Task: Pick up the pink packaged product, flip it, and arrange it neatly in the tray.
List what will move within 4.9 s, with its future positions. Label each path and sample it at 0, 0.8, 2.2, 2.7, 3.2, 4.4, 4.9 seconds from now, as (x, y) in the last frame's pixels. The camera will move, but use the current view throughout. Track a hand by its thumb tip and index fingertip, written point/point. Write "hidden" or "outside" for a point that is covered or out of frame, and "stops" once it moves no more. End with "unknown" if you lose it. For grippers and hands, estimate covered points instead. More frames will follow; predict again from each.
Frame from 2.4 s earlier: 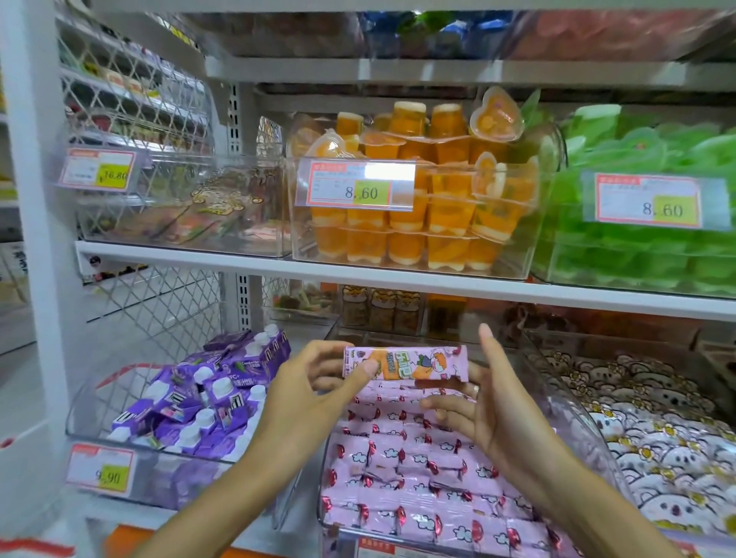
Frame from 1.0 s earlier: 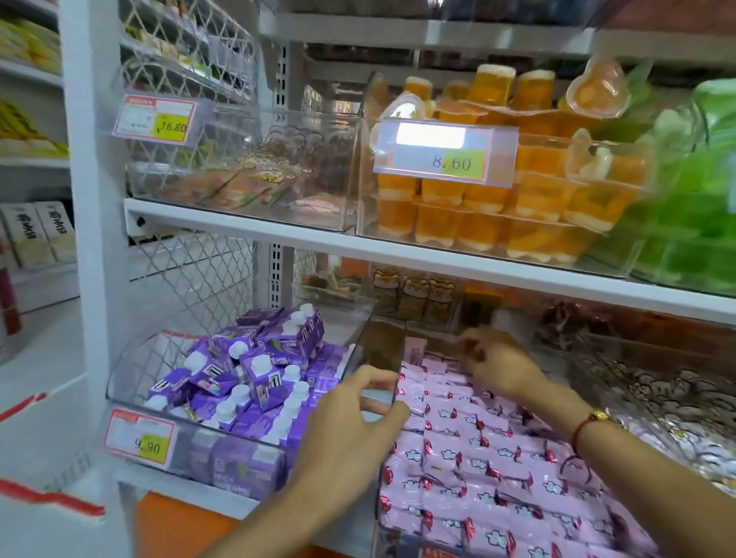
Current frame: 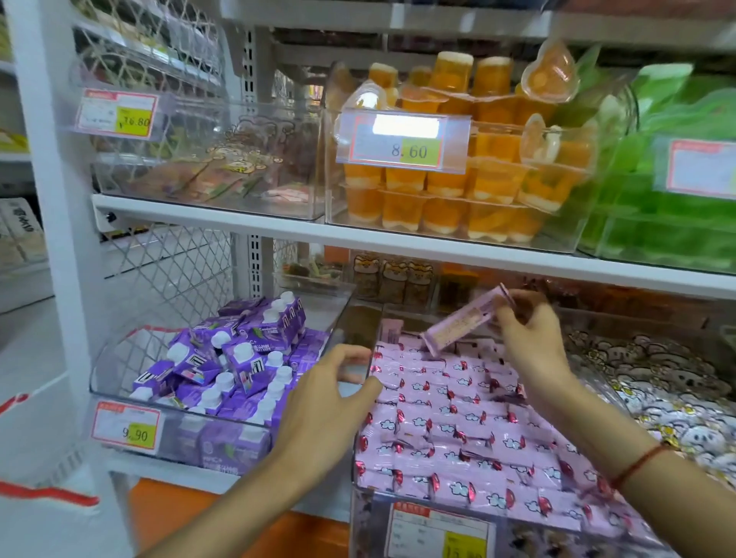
pink wrapped snack bar: (466, 320) (448, 342) (442, 328) hidden hidden hidden hidden
pink wrapped snack bar: hidden hidden hidden hidden hidden (437, 317) (464, 332)
left hand: (377, 376)/(375, 350) (438, 345)/(433, 337) (378, 366)/(380, 348) (378, 367)/(380, 351) (430, 331)/(448, 323) (405, 287)/(408, 292) (448, 301)/(444, 286)
right hand: (497, 297)/(495, 293) (489, 333)/(466, 329) (439, 332)/(440, 313) (410, 345)/(398, 342) (469, 376)/(460, 351) (489, 358)/(475, 345) (480, 335)/(463, 355)

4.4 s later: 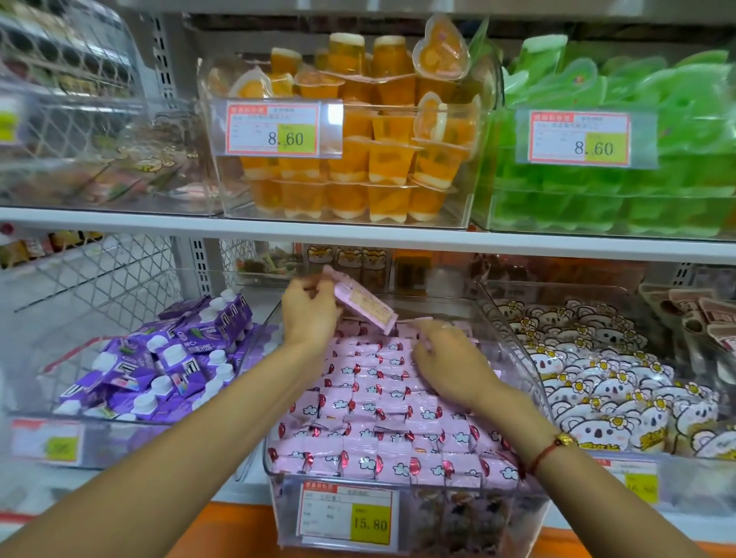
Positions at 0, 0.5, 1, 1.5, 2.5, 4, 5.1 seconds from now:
pink wrapped snack bar: (362, 300) (378, 313) (374, 313) (412, 303) hidden hidden hidden
pink wrapped snack bar: hidden hidden hidden hidden hidden (395, 305) (413, 299)
left hand: (326, 274)/(334, 278) (357, 285)/(357, 270) (357, 291)/(346, 289) (290, 354)/(297, 336) (342, 329)/(354, 306) (384, 278)/(382, 281) (396, 278)/(390, 297)
right hand: (416, 336)/(407, 324) (389, 314)/(382, 335) (389, 308)/(389, 294) (409, 304)/(415, 289) (405, 358)/(404, 352) (416, 341)/(412, 334) (435, 280)/(425, 285)

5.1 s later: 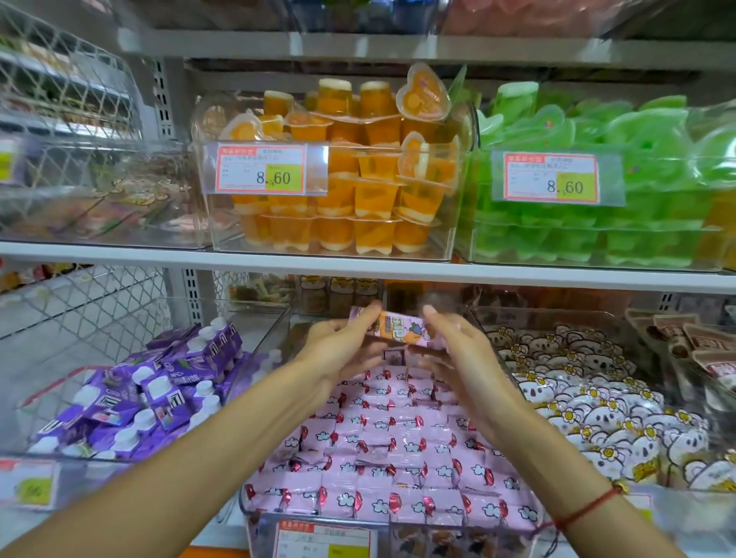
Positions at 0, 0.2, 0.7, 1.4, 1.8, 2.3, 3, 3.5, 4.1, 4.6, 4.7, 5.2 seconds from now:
pink wrapped snack bar: (400, 328) (427, 323) (421, 329) (385, 353) hidden hidden hidden hidden hidden hidden hidden hidden
pink wrapped snack bar: hidden hidden hidden hidden hidden (416, 357) (402, 336) (397, 354) (409, 325) (427, 330) (420, 348) hidden
left hand: (383, 307)/(378, 326) (369, 301)/(373, 330) (373, 359)/(363, 377) (367, 357)/(386, 336) (396, 368)/(395, 369) (399, 369)/(411, 365) (397, 350)/(399, 329) (386, 338)/(401, 373) (422, 320)/(412, 312) (394, 365)/(390, 372) (393, 364)/(387, 375) (417, 362)/(420, 361)
right hand: (421, 310)/(412, 313) (438, 317)/(440, 316) (422, 326)/(431, 313) (407, 360)/(390, 348) (423, 350)/(416, 346) (418, 345)/(413, 348) (437, 311)/(422, 319) (418, 334)/(432, 301) (413, 344)/(407, 308) (427, 341)/(420, 307) (424, 350)/(417, 336) (442, 339)/(428, 338)

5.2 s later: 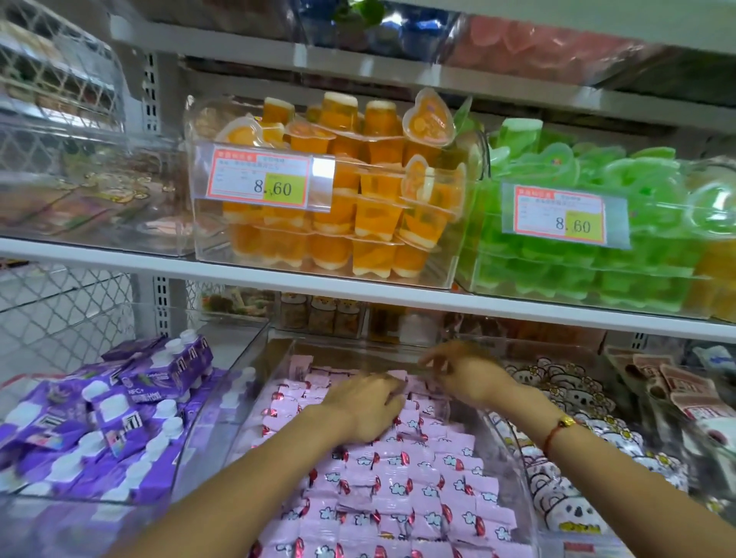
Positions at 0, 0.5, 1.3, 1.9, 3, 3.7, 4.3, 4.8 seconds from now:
pink wrapped snack bar: hidden hidden (443, 347) (403, 375) (461, 361) (420, 375) hidden hidden
left hand: (403, 391)/(406, 389) (410, 402)/(414, 402) (400, 378)/(392, 340) (391, 356)/(409, 389) (390, 385)/(392, 374) (395, 394)/(398, 381) (420, 393)/(425, 390) (442, 395)/(439, 397)
right hand: (430, 368)/(415, 365) (412, 397)/(412, 390) (474, 330)/(465, 323) (422, 353)/(418, 352) (447, 365)/(472, 344) (417, 387)/(416, 352) (468, 407)/(459, 385) (500, 421)/(494, 400)

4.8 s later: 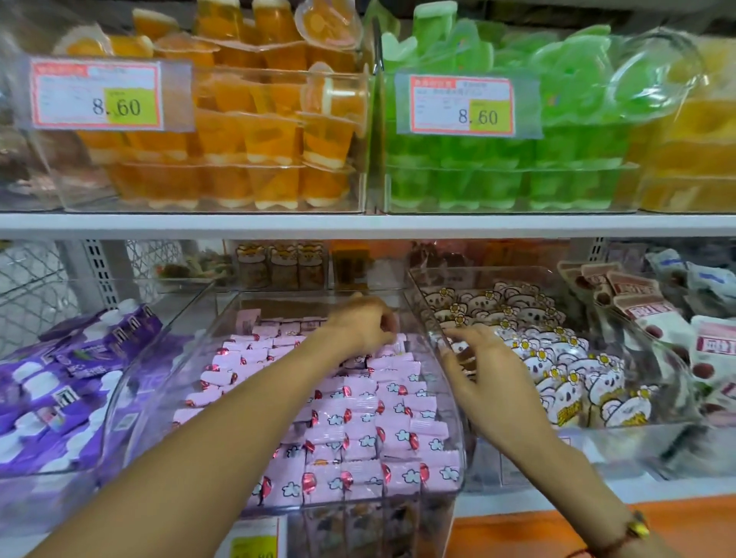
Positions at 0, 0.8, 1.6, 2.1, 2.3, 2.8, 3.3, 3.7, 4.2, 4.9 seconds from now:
pink wrapped snack bar: hidden (396, 339) (382, 303) (387, 298) (408, 295) (402, 317) hidden hidden hidden hidden
left hand: (394, 330)/(392, 332) (399, 331)/(394, 329) (341, 274)/(349, 279) (369, 273)/(377, 294) (362, 282)/(373, 298) (370, 342)/(373, 335) (395, 342)/(395, 346) (386, 338)/(410, 329) (385, 345)/(398, 330) (169, 383)/(181, 356)
right hand: (442, 344)/(438, 325) (434, 334)/(433, 329) (387, 295)/(392, 298) (410, 280)/(404, 284) (424, 277)/(444, 276) (393, 312)/(392, 291) (425, 333)/(418, 329) (445, 352)/(428, 331) (443, 353)/(423, 348) (251, 333)/(257, 317)

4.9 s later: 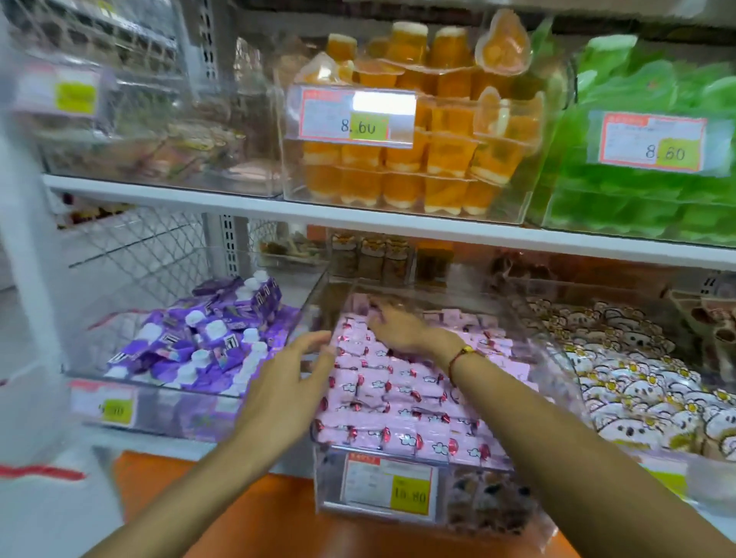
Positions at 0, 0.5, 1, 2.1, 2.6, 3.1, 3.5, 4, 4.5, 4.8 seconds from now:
pink wrapped snack bar: (361, 304) (360, 307) (389, 290) (356, 327) (390, 280) (361, 303) stops
left hand: (331, 346)/(335, 326) (333, 350)/(337, 335) (357, 349)/(335, 290) (350, 335)/(345, 291) (330, 345)/(337, 328) (334, 345)/(339, 331) (336, 351)/(344, 329) stops
right hand: (367, 316)/(367, 302) (354, 313)/(365, 316) (416, 270)/(408, 286) (363, 353)/(360, 307) (378, 278)/(404, 266) (358, 298)/(353, 299) (351, 300)/(354, 300) (361, 291)/(361, 295) (373, 308)/(374, 312) (387, 283)/(385, 289)

